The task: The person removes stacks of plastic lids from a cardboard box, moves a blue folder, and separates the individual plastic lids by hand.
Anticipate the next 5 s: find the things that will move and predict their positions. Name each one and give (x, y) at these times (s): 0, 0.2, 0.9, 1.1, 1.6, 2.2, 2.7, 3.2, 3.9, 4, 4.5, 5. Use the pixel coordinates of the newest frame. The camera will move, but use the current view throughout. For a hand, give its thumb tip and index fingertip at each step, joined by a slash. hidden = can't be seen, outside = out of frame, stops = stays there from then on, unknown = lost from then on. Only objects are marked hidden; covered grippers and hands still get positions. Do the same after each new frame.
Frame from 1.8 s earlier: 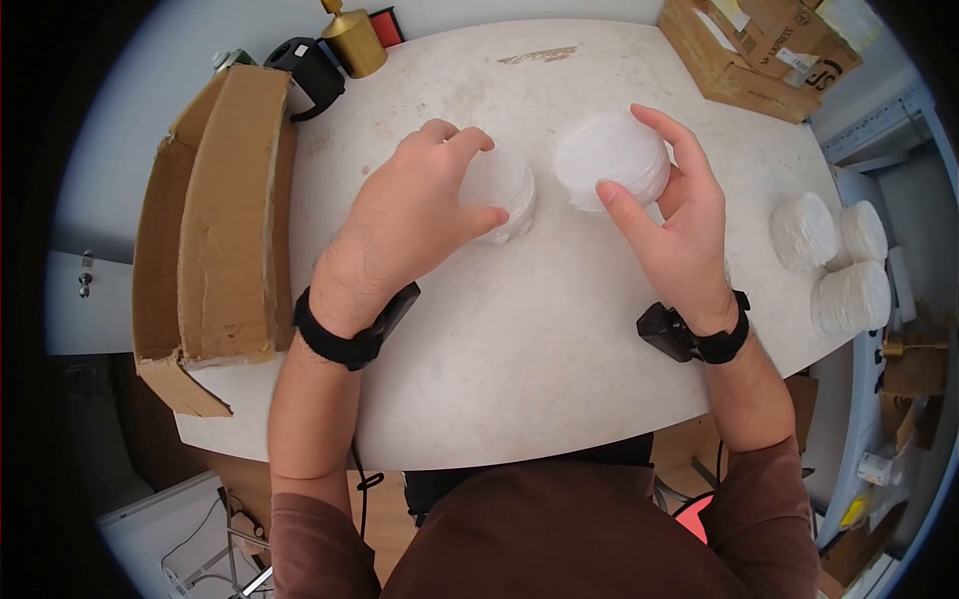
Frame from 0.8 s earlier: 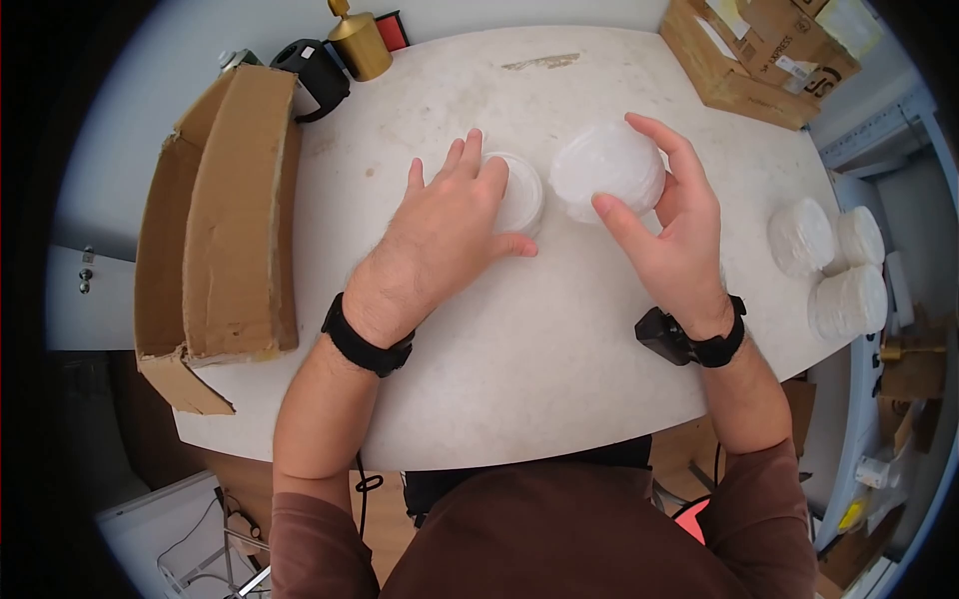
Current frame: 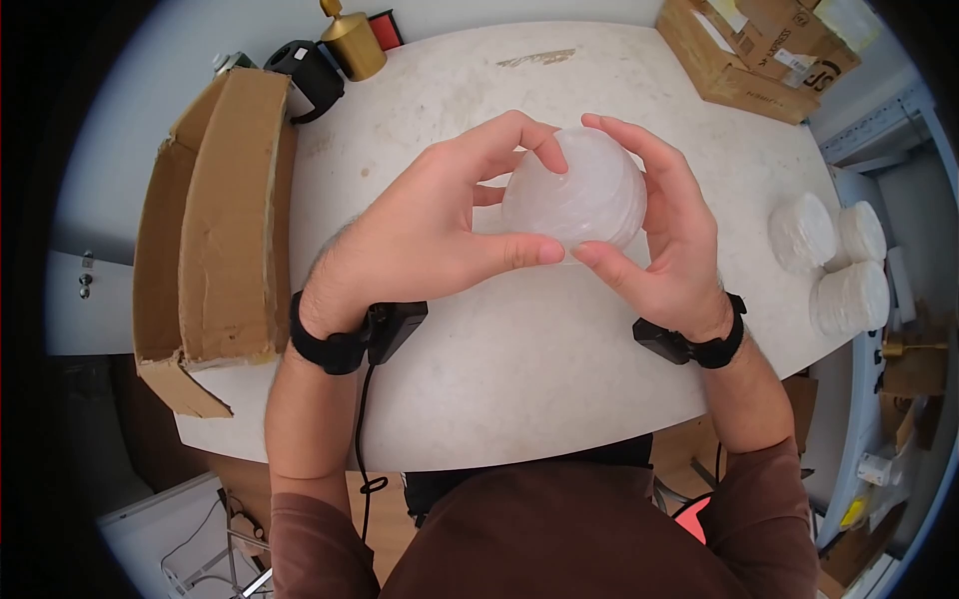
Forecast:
stack of translucent plastic lids: (584, 190) (596, 188) (593, 195) (588, 183) (601, 177) (599, 179) (597, 180) (593, 184) (575, 207) (580, 206) (589, 203) (592, 202)
clear round plastic lid: hidden (545, 184) (520, 162) (498, 176) (502, 186) (501, 188) (501, 188) (501, 188) hidden hidden hidden hidden
left hand: (551, 264)/(556, 171) (553, 246)/(553, 153) (531, 226)/(512, 153) (508, 213)/(479, 153) (503, 229)/(475, 175) (509, 216)/(528, 159) (512, 211)/(517, 151) (515, 218)/(534, 160) (580, 238)/(566, 173) (575, 234)/(569, 173) (573, 228)/(581, 171) (573, 240)/(579, 174)
right hand: (574, 249)/(603, 120) (576, 246)/(606, 118) (570, 244)/(589, 128) (575, 222)/(600, 124) (581, 206)/(612, 126) unknown

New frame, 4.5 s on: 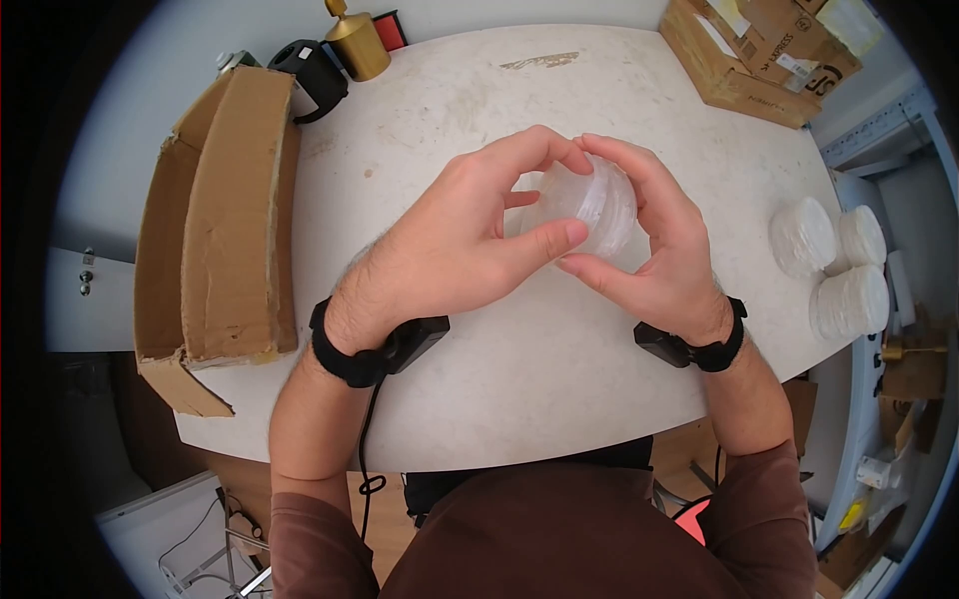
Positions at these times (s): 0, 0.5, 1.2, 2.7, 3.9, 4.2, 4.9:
left hand: (577, 231)/(585, 174) (577, 243)/(584, 178) (583, 274)/(573, 218) (555, 272)/(572, 219) (563, 266)/(578, 207) (559, 262)/(579, 201) (549, 239)/(575, 144)

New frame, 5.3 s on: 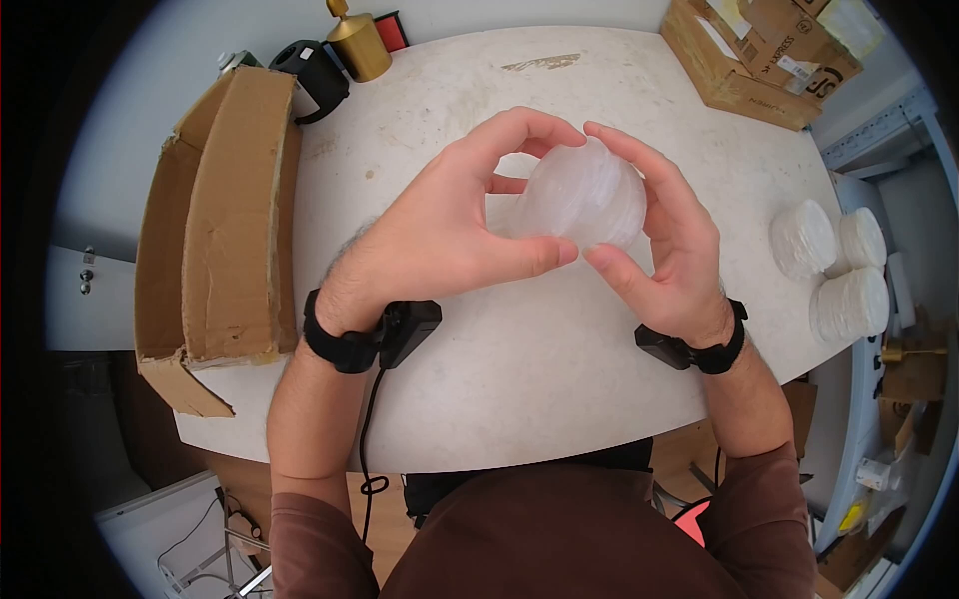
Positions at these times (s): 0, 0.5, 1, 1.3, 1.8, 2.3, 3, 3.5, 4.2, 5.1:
left hand: (553, 249)/(580, 142) (556, 253)/(583, 130) (555, 253)/(579, 123) (554, 251)/(578, 128) (560, 250)/(577, 129) (562, 260)/(589, 137) (574, 266)/(595, 131) (574, 258)/(589, 127) (573, 260)/(586, 137) (583, 261)/(589, 121)

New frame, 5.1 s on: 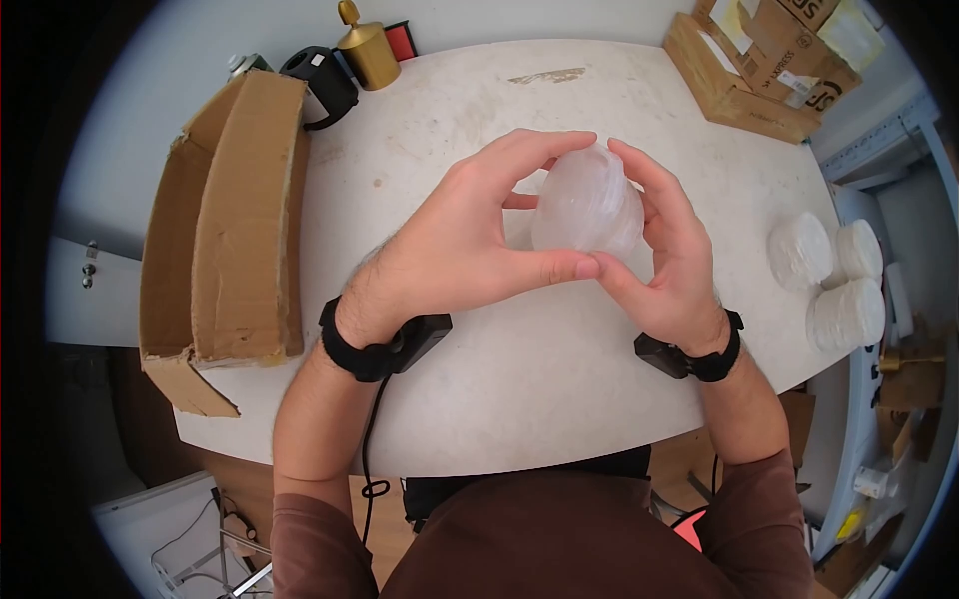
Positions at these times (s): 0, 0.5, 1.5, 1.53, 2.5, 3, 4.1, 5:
stack of translucent plastic lids: (602, 210) (609, 214) (609, 222) (609, 223) (624, 177) (619, 179) (610, 187) (607, 187)
clear round plastic lid: (574, 201) (575, 193) (559, 222) (559, 222) (511, 217) (505, 210) (508, 198) (508, 199)
left hand: (586, 273)/(594, 139) (591, 266)/(586, 126) (556, 299)/(593, 172) (554, 300)/(592, 174) (507, 259)/(509, 166) (500, 256)/(509, 169) (509, 225)/(501, 152) (528, 245)/(528, 163)
right hand: (590, 256)/(611, 146) (589, 255)/(615, 142) (584, 262)/(595, 179) (584, 261)/(596, 180) (631, 208)/(655, 159) (624, 212)/(649, 162) (618, 218)/(641, 164) (616, 220)/(637, 166)

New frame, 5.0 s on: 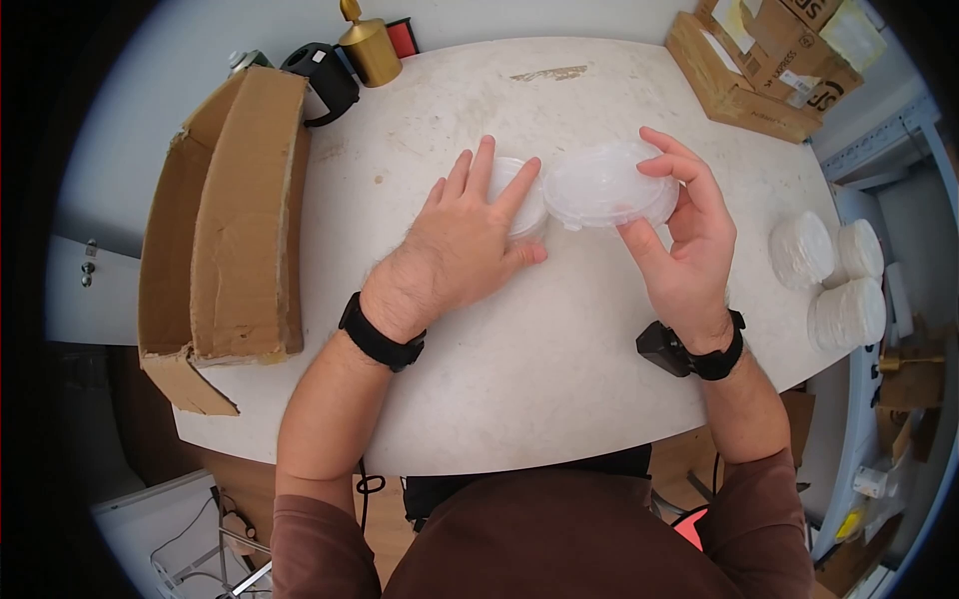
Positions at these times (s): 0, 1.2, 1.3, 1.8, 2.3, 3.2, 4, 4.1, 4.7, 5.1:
stack of translucent plastic lids: (610, 184) (615, 197) (621, 194) (617, 191) (615, 192) (613, 193) (610, 198) (609, 201) (605, 208) (604, 209)
clear round plastic lid: hidden (553, 192) (536, 179) (513, 194) (515, 197) (522, 198) (522, 198) hidden hidden hidden
left hand: (529, 242)/(530, 160) (574, 242)/(549, 165) (553, 221)/(526, 147) (517, 230)/(491, 181) (540, 228)/(507, 181) (540, 233)/(518, 166) (550, 234)/(531, 149) (554, 239)/(551, 159) (566, 258)/(592, 182) (568, 259)/(595, 181)
right hand: (619, 217)/(641, 163) (596, 237)/(611, 171) (601, 225)/(623, 162) (604, 216)/(630, 158) (603, 218)/(628, 159) (600, 219)/(624, 163) (599, 226)/(620, 167) (598, 226)/(619, 167) (595, 237)/(613, 173) (594, 239)/(610, 174)

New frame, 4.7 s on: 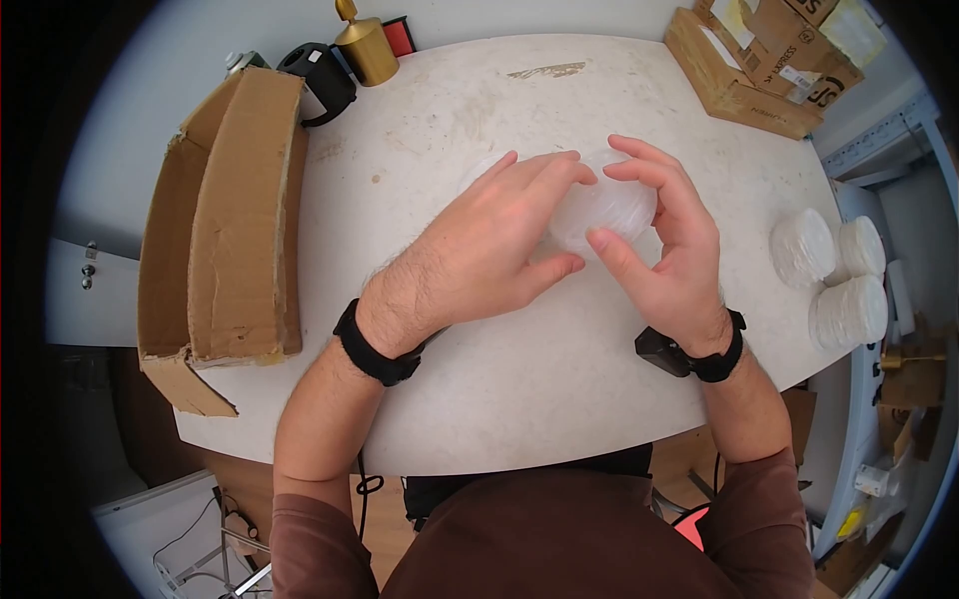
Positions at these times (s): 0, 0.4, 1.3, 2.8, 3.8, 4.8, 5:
stack of translucent plastic lids: (602, 205) (602, 206) (602, 212) (614, 207) (631, 183) stops
clear round plastic lid: hidden hidden hidden (582, 203) (517, 182) (514, 194) (514, 194)
left hand: (564, 256)/(589, 179) (565, 257)/(592, 178) (559, 257)/(590, 183) (587, 240)/(586, 183) (525, 211)/(513, 154) (530, 239)/(546, 173) (538, 259)/(550, 180)
right hand: (593, 235)/(610, 169) (591, 236)/(607, 171) (590, 238)/(599, 182) (581, 265)/(618, 153) (606, 225)/(663, 134) (602, 225)/(655, 136) (602, 225)/(654, 136)

